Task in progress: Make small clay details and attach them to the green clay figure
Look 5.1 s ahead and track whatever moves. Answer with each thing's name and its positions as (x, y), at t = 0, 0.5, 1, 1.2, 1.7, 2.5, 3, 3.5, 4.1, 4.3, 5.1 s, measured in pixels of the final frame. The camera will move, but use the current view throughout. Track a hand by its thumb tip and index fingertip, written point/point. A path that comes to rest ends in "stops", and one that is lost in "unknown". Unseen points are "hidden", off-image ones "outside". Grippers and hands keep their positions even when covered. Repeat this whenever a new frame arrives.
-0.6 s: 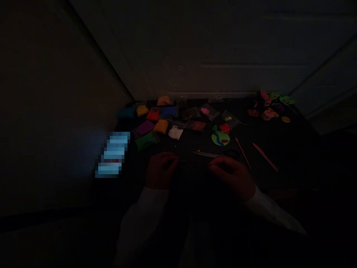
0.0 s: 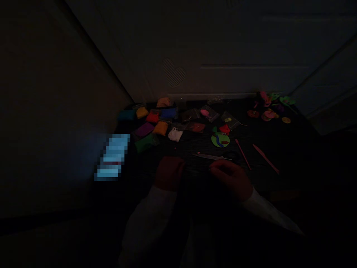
right hand: (211, 170)/(210, 168) (215, 169)/(213, 167) (226, 170)/(230, 169) (226, 170)/(224, 159) (235, 166)/(233, 166) (235, 165)/(234, 165) (236, 162)/(235, 161) (216, 174)/(214, 171) (214, 175)/(212, 169) (218, 172)/(217, 171) (216, 186)/(209, 174)

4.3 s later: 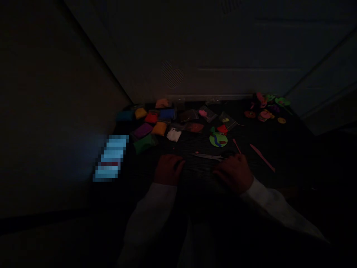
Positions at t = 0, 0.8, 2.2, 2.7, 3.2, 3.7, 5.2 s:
right hand: (216, 171)/(216, 170) (214, 185)/(208, 174) (221, 180)/(214, 168) (215, 183)/(209, 171) (215, 182)/(208, 172) (218, 179)/(210, 170) (221, 177)/(213, 168)

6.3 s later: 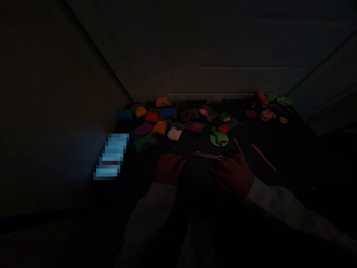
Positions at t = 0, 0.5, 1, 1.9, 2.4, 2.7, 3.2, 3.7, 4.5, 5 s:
small green clay piece: hidden hidden hidden hidden hidden hidden hidden (232, 160) (224, 158) (222, 156)
left hand: (184, 162)/(182, 158) (184, 161)/(182, 158) (184, 161)/(182, 158) (184, 161)/(182, 158) (184, 161)/(182, 158) (184, 161)/(182, 158) (184, 160)/(182, 154) (182, 157)/(180, 156) (176, 156)/(175, 154) (166, 153)/(165, 147)
right hand: (217, 178)/(210, 170) (217, 179)/(211, 171) (218, 179)/(211, 172) (219, 177)/(212, 171) (213, 169)/(207, 168) (213, 169)/(209, 169) (217, 168)/(214, 167) (235, 159)/(231, 158) (228, 156)/(226, 154) (227, 155)/(224, 154)

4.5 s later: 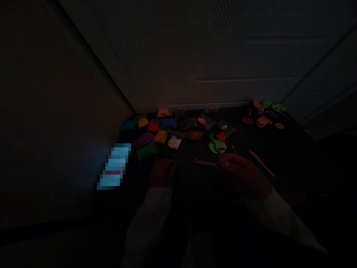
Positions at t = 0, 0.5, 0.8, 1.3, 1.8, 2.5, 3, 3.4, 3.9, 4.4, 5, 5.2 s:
small green clay piece: (220, 165) (218, 164) (218, 164) (217, 165) (216, 165) (214, 165) (219, 170) (215, 179) (213, 180) (211, 177) stops
left hand: (176, 164)/(176, 162) (167, 161)/(166, 156) (168, 163)/(166, 155) (170, 161)/(171, 154) (174, 161)/(174, 154) (171, 165)/(172, 156) (201, 185)/(200, 179) (207, 189)/(212, 188) (206, 187)/(207, 178) (203, 186)/(205, 178) (204, 182)/(207, 176) (206, 184)/(208, 175)
right hand: (224, 164)/(222, 162) (222, 163)/(220, 161) (222, 163)/(219, 161) (220, 164)/(219, 163) (220, 166)/(218, 164) (219, 166)/(217, 165) (225, 175)/(222, 172) (221, 183)/(217, 180) (219, 180)/(216, 177) (218, 181)/(214, 177) (217, 184)/(215, 174) (219, 181)/(216, 176)

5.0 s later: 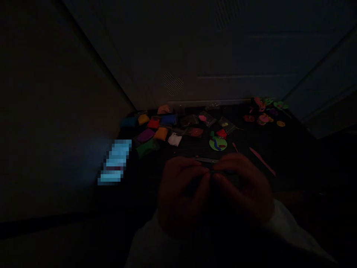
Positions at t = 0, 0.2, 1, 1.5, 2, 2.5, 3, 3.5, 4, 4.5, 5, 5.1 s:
right hand: (217, 179)/(215, 170) (219, 177)/(217, 172) (214, 174)/(213, 176) (213, 175)/(212, 176) (215, 173)/(211, 176) (212, 174)/(211, 174) (213, 172)/(212, 173) (213, 175)/(212, 174) (215, 178)/(210, 170) (215, 174)/(213, 171) stops

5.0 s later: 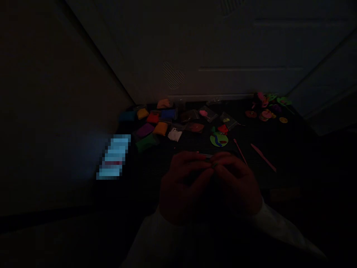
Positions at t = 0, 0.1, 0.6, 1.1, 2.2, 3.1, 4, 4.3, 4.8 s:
tiny pink clay bit: (198, 152) (198, 152) (198, 152) (198, 152) (198, 152) (198, 152) (198, 152) (199, 152) (205, 152)
left hand: (209, 174)/(209, 167) (209, 173)/(209, 168) (208, 173)/(209, 170) (205, 172)/(206, 167) (198, 154)/(196, 147) (194, 154)/(191, 153) (198, 154)/(195, 153) (197, 154)/(195, 152) (199, 153)/(198, 152)
right hand: (216, 169)/(215, 168) (216, 169)/(215, 167) (216, 171)/(214, 169) (219, 174)/(217, 164) (223, 158)/(222, 156) stops

